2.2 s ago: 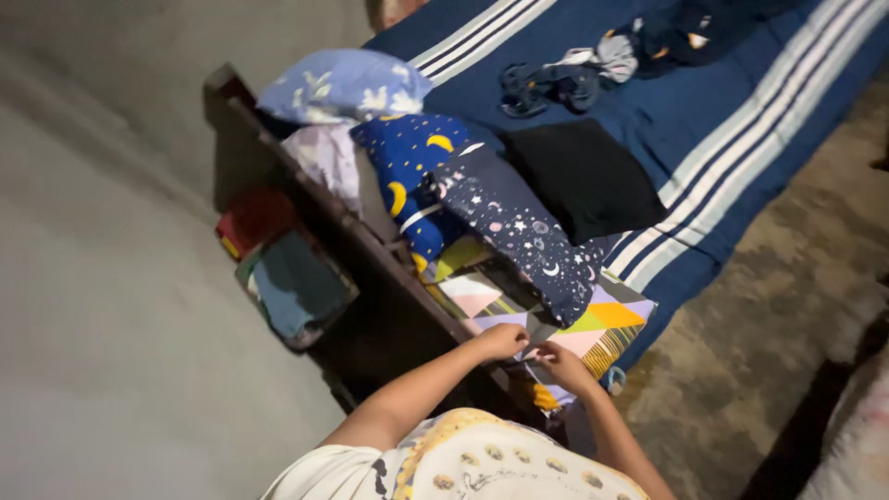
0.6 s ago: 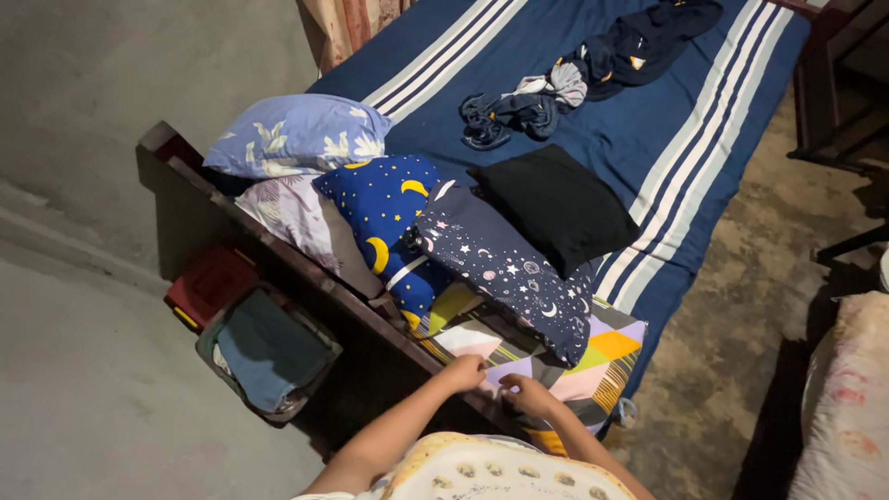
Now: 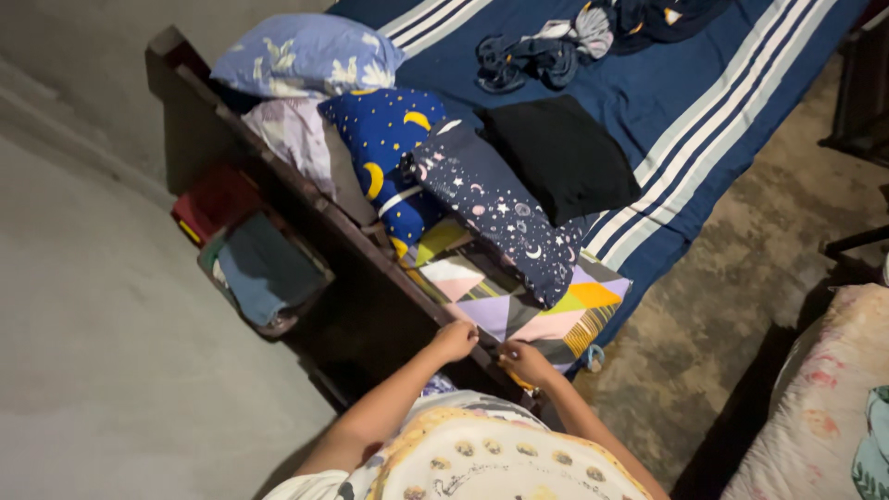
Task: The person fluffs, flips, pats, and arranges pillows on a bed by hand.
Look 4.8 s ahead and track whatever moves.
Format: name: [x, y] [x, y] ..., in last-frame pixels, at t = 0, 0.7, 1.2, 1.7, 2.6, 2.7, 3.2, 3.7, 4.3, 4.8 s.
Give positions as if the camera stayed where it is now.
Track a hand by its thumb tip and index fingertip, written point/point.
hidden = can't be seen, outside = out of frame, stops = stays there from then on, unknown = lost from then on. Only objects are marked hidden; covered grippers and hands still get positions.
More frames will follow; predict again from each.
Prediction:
royal blue pillow with yellow moons: [383, 150] [383, 150] [399, 170] [406, 125] [527, 159] [530, 163] [482, 171] [512, 162] [577, 130] [551, 103]
light blue floral pillow: [308, 58] [308, 58] [308, 58] [308, 58] [308, 58] [308, 58] [308, 71] [324, 102] [343, 163] [348, 174]
left hand: [478, 338]/[475, 335] [413, 212]/[411, 209] [377, 155]/[372, 165] [399, 126]/[385, 132] [360, 103]/[366, 108] [340, 85]/[352, 100] [318, 54]/[341, 91] [330, 112]/[332, 119] [330, 99]/[318, 83] [334, 123]/[324, 92]
right hand: [497, 358]/[497, 349] [442, 275]/[441, 265] [402, 236]/[411, 225] [371, 209]/[406, 162] [465, 158]/[492, 140] [470, 150]/[499, 133] [423, 146]/[453, 141] [477, 122]/[488, 117] [531, 104]/[539, 94] [446, 26]/[457, 18]

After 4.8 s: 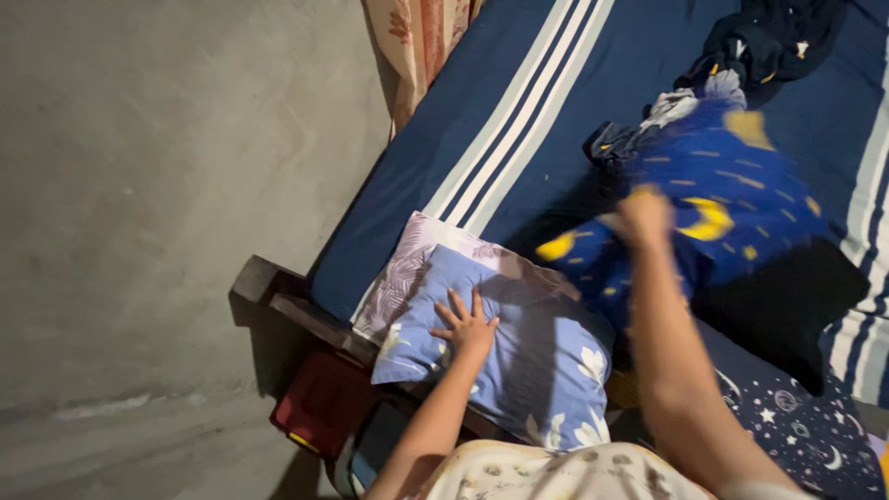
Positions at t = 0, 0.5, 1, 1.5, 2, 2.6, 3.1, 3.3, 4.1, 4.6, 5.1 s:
royal blue pillow with yellow moons: [702, 201] [401, 232] [755, 193] [436, 176] [506, 322] [786, 245] [444, 237] [429, 278] outside outside outside
light blue floral pillow: [497, 347] [505, 356] [497, 341] [505, 342] [602, 366] [494, 347] [496, 349] [495, 350] [487, 377] stops
navy pillow with stars and planets: [785, 424] [785, 424] [785, 424] [785, 424] [785, 424] [785, 424] [785, 424] [785, 424] [785, 424] [785, 424] outside
left hand: [498, 320]/[475, 288] [496, 314]/[471, 287] [498, 314]/[475, 283] [498, 312]/[476, 286] [491, 309]/[469, 283] [493, 317]/[474, 288] [494, 316]/[475, 289] [491, 313]/[468, 288] [576, 317]/[603, 328] [614, 322]/[629, 323] [648, 300]/[660, 299]
right hand: [630, 197]/[638, 183] [533, 221]/[512, 196] [756, 226]/[769, 188] [483, 210]/[467, 187] [626, 188]/[611, 153] [739, 224]/[755, 201] [501, 236]/[488, 217] [507, 231]/[492, 209] [648, 387]/[629, 365] [812, 479]/[824, 465] [792, 470]/[760, 457]

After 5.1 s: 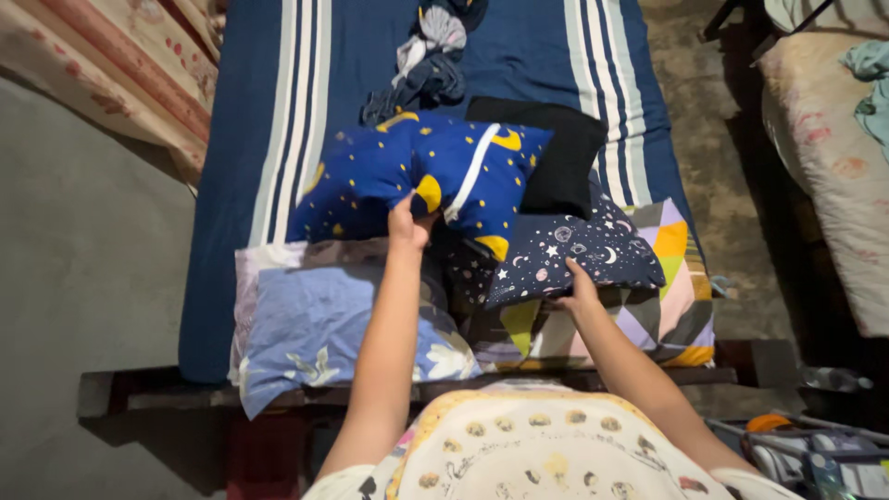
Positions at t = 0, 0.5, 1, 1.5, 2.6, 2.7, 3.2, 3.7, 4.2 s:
royal blue pillow with yellow moons: [424, 174] [420, 162] [381, 133] stops
navy pillow with stars and planets: [572, 254] [664, 239] [678, 180] [654, 136] [485, 91] stops
multicolored geometric pillow: [611, 317] [611, 317] [611, 317] [611, 317] [585, 291] [584, 288] [504, 253] [491, 258] [491, 204]
left hand: [413, 193]/[423, 188] [425, 174]/[438, 163] [459, 229]/[466, 241] [456, 274]/[466, 281] [504, 264]/[504, 261] [505, 251]/[510, 249] [440, 225]/[470, 201] [350, 243]/[352, 227] [395, 264]/[358, 261]
right hand: [570, 256]/[560, 262] [678, 242]/[693, 224] [739, 205]/[752, 172] [820, 123]/[791, 91] [611, 291]/[630, 292] [630, 288]/[656, 290] [601, 281]/[582, 308] [646, 266]/[638, 234] [635, 219]/[663, 197]

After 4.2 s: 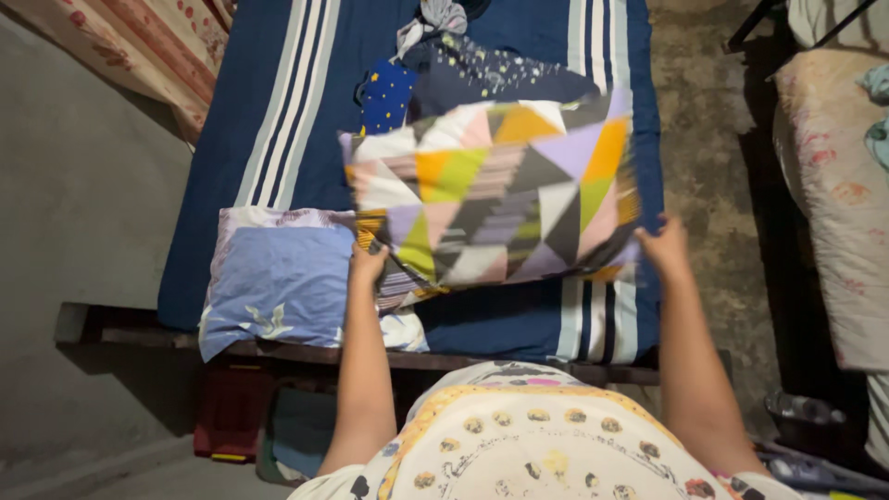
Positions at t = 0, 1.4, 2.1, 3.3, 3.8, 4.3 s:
multicolored geometric pillow: [493, 194] [484, 219] [513, 194] [552, 223] [524, 196] [555, 148]
left hand: [389, 245]/[352, 238] [436, 200]/[402, 177] [442, 205]/[393, 165] [462, 203]/[462, 181] [485, 222]/[484, 200] [416, 192]/[403, 171]
right hand: [633, 226]/[663, 206] [562, 236]/[544, 227] [592, 214]/[599, 191] [648, 218]/[656, 209] [616, 247]/[611, 224] [664, 220]/[678, 207]

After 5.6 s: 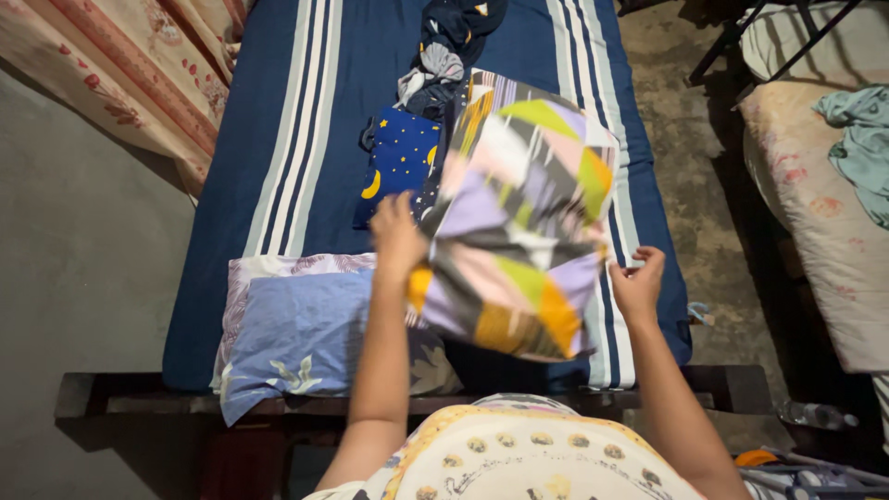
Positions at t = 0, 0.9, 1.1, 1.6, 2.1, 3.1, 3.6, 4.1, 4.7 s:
multicolored geometric pillow: [517, 219] [572, 244] [571, 274] [554, 336] [574, 300] [549, 328] [560, 275] [542, 308] [546, 304]
left hand: [415, 226]/[407, 191] [516, 275]/[546, 255] [532, 266]/[540, 235] [446, 285]/[457, 260] [444, 234]/[452, 226] [475, 320]/[457, 312] [446, 235]/[444, 228] [454, 317]/[410, 280] [448, 342]/[436, 304]
right hand: [614, 265]/[639, 252] [592, 282]/[589, 232] [615, 267]/[617, 251] [599, 358]/[598, 301] [653, 301]/[641, 283] [637, 340]/[670, 335] [702, 255]/[702, 250] [641, 312]/[656, 314] [617, 343]/[638, 334]

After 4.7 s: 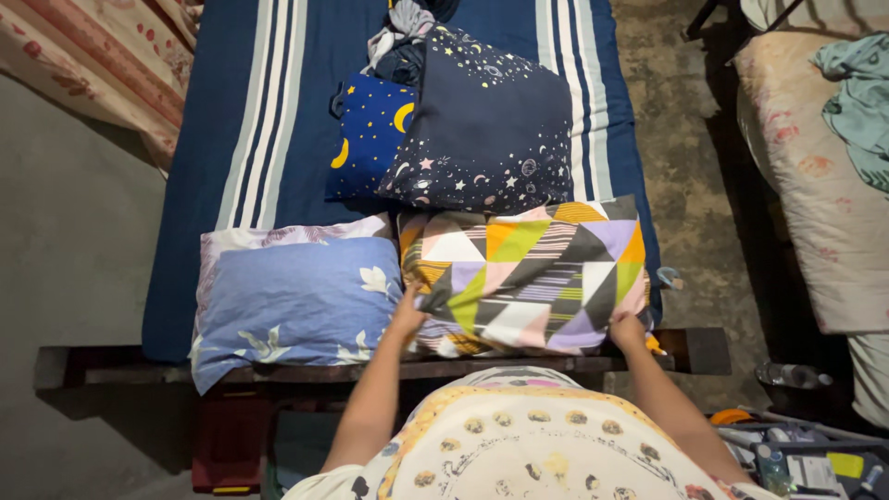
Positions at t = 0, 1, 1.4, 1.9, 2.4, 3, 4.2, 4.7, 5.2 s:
light blue floral pillow: [299, 303] [299, 303] [299, 303] [300, 297] [324, 180] [476, 249] [523, 244] [496, 243] [516, 265]
multicolored geometric pillow: [528, 278] [478, 298] [530, 302] stops
left hand: [430, 321]/[417, 283] [416, 309]/[411, 306] [300, 322]/[248, 341] [279, 299]/[266, 301] [276, 249]/[269, 224] [354, 241]/[356, 239] [455, 272]/[455, 213] [459, 242]/[447, 208] [488, 298]/[491, 287]
right hand: [597, 312]/[617, 303] [536, 325]/[537, 316] [454, 291]/[455, 296] [386, 303]/[393, 324] [406, 270]/[401, 274] [617, 229]/[629, 212] [622, 252]/[622, 224] [531, 306]/[529, 253] [568, 258]/[564, 247]

